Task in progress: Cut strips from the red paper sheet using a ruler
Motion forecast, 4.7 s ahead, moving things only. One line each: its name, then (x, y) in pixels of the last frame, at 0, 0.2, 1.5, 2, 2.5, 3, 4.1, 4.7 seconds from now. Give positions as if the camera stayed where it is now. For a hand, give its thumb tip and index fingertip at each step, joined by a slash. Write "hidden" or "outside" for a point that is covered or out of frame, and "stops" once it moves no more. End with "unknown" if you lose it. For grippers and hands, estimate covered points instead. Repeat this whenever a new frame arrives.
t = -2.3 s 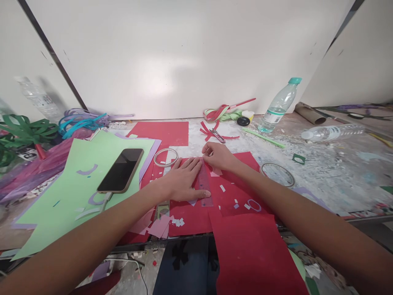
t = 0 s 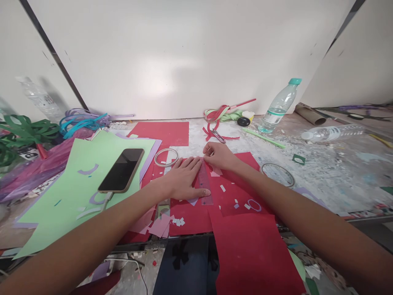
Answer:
narrow red paper strip: hidden hidden (204, 161) (204, 164) (205, 170) (208, 168) (196, 187) (200, 196)
left hand: (212, 193)/(205, 160) (212, 194)/(204, 161) (212, 195)/(203, 162) (212, 195)/(203, 164) (212, 196)/(202, 163) (211, 194)/(202, 163) (205, 194)/(201, 164) (202, 192)/(202, 163)
right hand: (209, 159)/(206, 155) (206, 159)/(204, 155) (210, 166)/(206, 157) (209, 170)/(205, 163) (212, 175)/(209, 167) (212, 179)/(211, 170) (212, 187)/(212, 182) (216, 197)/(212, 187)

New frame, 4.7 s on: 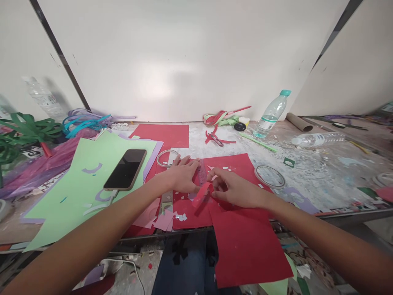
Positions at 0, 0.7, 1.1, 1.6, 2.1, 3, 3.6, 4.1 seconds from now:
clear pink plastic ruler: (203, 176) (200, 162) (201, 166) (204, 177) stops
red paper sheet: (248, 241) (234, 209) stops
narrow red paper strip: (201, 193) (202, 174) (206, 164) (208, 165) (208, 164) (205, 182) (219, 182) (225, 186)
left hand: (203, 191)/(202, 164) (205, 184)/(205, 154) (208, 187)/(203, 161) (218, 201)/(206, 173) (211, 196)/(206, 163) stops
right hand: (216, 194)/(212, 185) (210, 176)/(209, 171) (210, 172)/(212, 167) (209, 172)/(209, 167) (210, 172)/(211, 167) (210, 177)/(207, 171) (214, 182)/(208, 175) (213, 184)/(209, 178)

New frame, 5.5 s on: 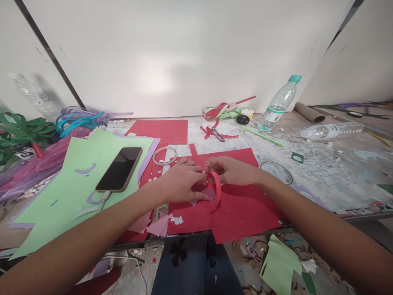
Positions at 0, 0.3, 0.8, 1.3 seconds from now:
narrow red paper strip: (218, 185) (219, 186) (216, 186) (230, 188)
left hand: (209, 198)/(201, 188) (211, 194)/(205, 188) (209, 195)/(205, 195) (212, 197)/(204, 198)
right hand: (213, 182)/(209, 178) (214, 180)/(208, 178) (212, 180)/(208, 179) (215, 185)/(210, 187)

